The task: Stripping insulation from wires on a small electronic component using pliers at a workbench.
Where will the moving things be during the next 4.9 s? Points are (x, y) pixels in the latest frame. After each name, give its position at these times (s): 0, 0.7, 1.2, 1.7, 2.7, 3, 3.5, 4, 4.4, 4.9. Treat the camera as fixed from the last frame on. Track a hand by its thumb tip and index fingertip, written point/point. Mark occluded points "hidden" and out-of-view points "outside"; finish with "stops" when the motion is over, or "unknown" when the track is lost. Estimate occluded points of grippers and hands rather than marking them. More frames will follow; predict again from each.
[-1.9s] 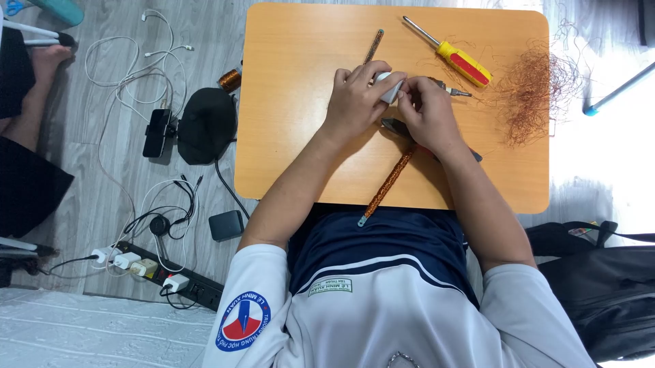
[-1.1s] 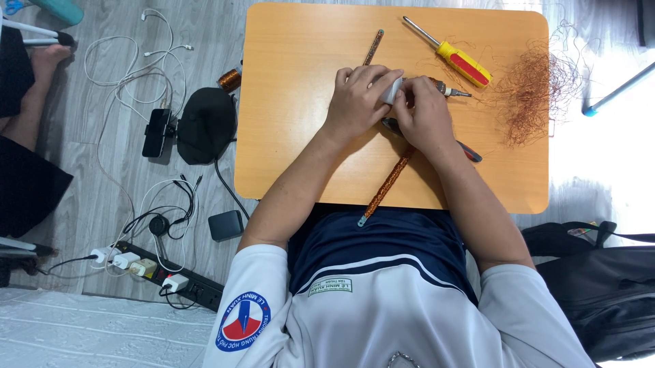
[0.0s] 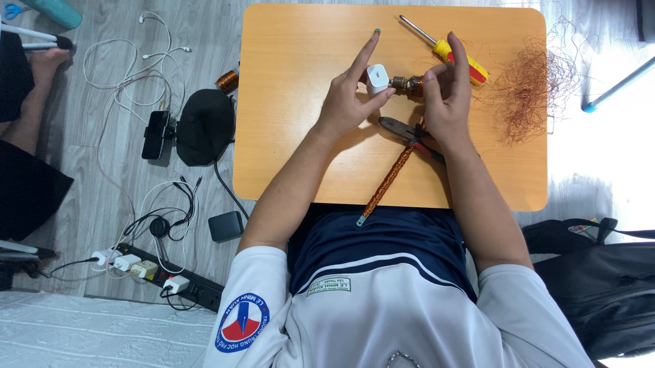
white USB charger: (377, 79) (390, 107) (390, 106) (390, 106) (352, 63) (349, 59) (353, 62) (356, 63) stops
left hand: (394, 93)/(375, 35) (407, 111)/(398, 52) (404, 113)/(400, 54) (405, 112)/(395, 51) (371, 69)/(353, 42) (367, 65)/(351, 39) (372, 69)/(345, 35) (375, 72)/(349, 36) (376, 73)/(348, 37) (377, 75)/(360, 51)
right hand: (430, 73)/(451, 36) (396, 100)/(404, 52) (394, 101)/(407, 51) (394, 101)/(408, 51) (460, 68)/(467, 41) (451, 70)/(452, 49) (441, 71)/(444, 49) (435, 72)/(439, 51) (440, 70)/(440, 50) (450, 66)/(446, 49)

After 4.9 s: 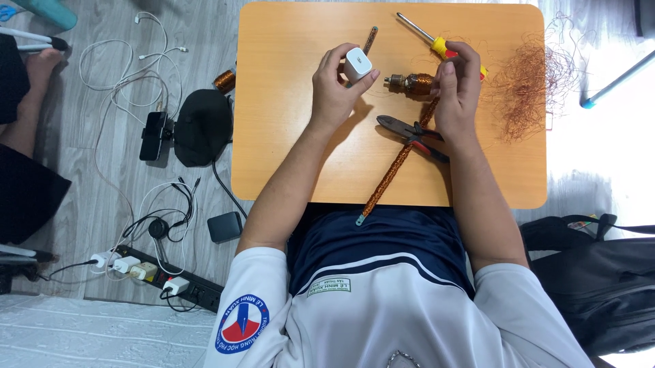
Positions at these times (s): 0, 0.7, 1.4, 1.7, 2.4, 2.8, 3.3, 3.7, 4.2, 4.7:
white USB charger: (357, 64) (358, 65) (363, 70) (363, 71) (370, 77) (371, 79) stops
left hand: (377, 73)/(359, 49) (376, 75)/(364, 46) (379, 80)/(368, 49) (379, 81)/(369, 51) (384, 89)/(379, 58) stops
right hand: (450, 63)/(446, 46) (445, 64)/(435, 55) (439, 66)/(426, 60) (440, 66)/(428, 59) (431, 69)/(418, 67) (426, 70)/(411, 69) (423, 72)/(409, 71) (423, 71)/(410, 72) (416, 73)/(402, 75) (414, 74)/(402, 77)

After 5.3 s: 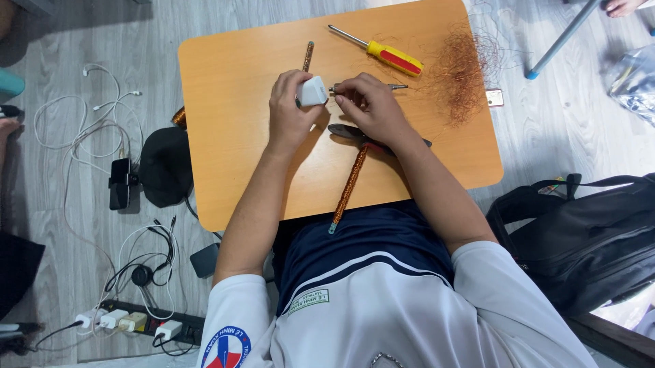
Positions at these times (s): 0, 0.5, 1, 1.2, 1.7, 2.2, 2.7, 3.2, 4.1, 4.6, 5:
white USB charger: (312, 92) (323, 96) (325, 98) (326, 98) (328, 98) (328, 98) (328, 101) (322, 92) (329, 96) (332, 101) (333, 102)
left hand: (322, 101)/(310, 75) (329, 104)/(326, 81) (329, 104)/(331, 84) (330, 105)/(332, 85) (332, 105)/(334, 83) (332, 103)/(334, 82) (335, 107)/(333, 85) (333, 102)/(320, 75) (335, 110)/(330, 80) (340, 108)/(336, 83) (340, 109)/(339, 84)
right hand: (337, 97)/(337, 92) (335, 99)/(337, 95) (338, 102)/(339, 101) (340, 100)/(340, 100) (342, 100)/(342, 100) (340, 94)/(342, 95) (339, 99)/(341, 102) (359, 85)/(358, 91) (340, 99)/(341, 97) (341, 100)/(346, 102) (343, 100)/(345, 104)

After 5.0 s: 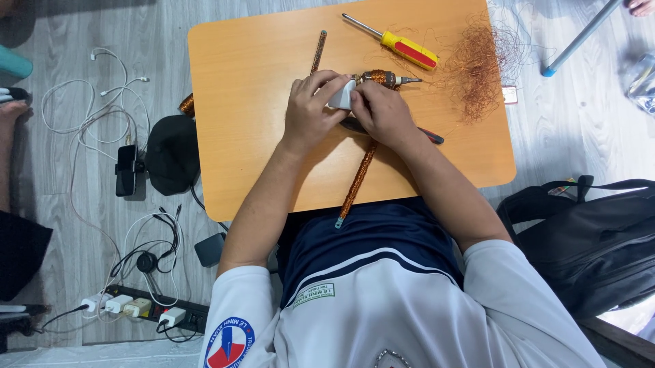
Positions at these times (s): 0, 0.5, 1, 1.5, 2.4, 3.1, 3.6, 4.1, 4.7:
white USB charger: (343, 95) (342, 95) (332, 84) (321, 78) (322, 82) (322, 84) (323, 83) stops
red and black handled pliers: (374, 130) (374, 130) (374, 130) (376, 131) (370, 104) (364, 108) (370, 109) stops
left hand: (350, 102)/(350, 76) (350, 103)/(352, 76) (341, 95)/(335, 67) (334, 87)/(321, 59) (340, 90)/(319, 66) (330, 95)/(320, 72) (320, 90)/(328, 74) (315, 88)/(329, 75) (323, 88)/(326, 67)
right hand: (353, 93)/(355, 97) (354, 92)/(354, 99) (357, 93)/(364, 99) (384, 153)/(395, 139) (377, 136)/(379, 125) (370, 140)/(373, 126) (379, 139)/(378, 122) stops

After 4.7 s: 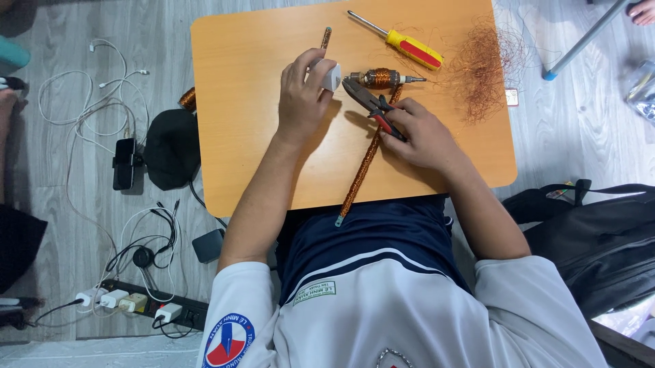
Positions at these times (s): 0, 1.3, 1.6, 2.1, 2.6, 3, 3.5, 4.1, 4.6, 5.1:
white USB charger: (330, 77) (328, 91) (331, 92) (324, 79) (334, 82) (339, 83) (342, 83) (339, 87) (341, 91) (343, 91)
red and black handled pliers: (377, 105) (372, 117) (372, 117) (370, 115) (374, 118) stops
left hand: (327, 85)/(331, 64) (343, 89)/(324, 89) (347, 92)/(325, 89) (342, 84)/(320, 66) (338, 86)/(348, 73) (339, 85)/(340, 62) (343, 91)/(349, 66) (347, 93)/(337, 63) (355, 104)/(332, 89) (359, 113)/(331, 96)
right hand: (383, 135)/(383, 121) (380, 139)/(383, 118) (378, 139)/(382, 120) (373, 119)/(380, 99) (347, 92)/(347, 89) (354, 88)/(352, 84) (352, 89)/(353, 87) (353, 94)/(354, 94) (355, 91)/(357, 90) (359, 89)/(359, 87)

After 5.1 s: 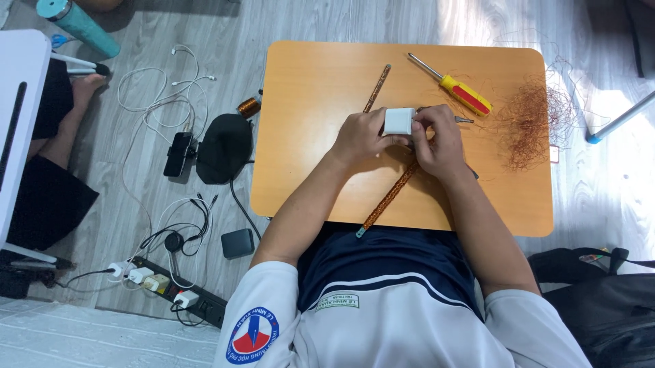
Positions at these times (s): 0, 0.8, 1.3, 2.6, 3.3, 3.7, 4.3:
left hand: (409, 142)/(384, 123) (409, 142)/(385, 127) (405, 133)/(392, 108) (395, 121)/(406, 95) (409, 136)/(407, 99) stops

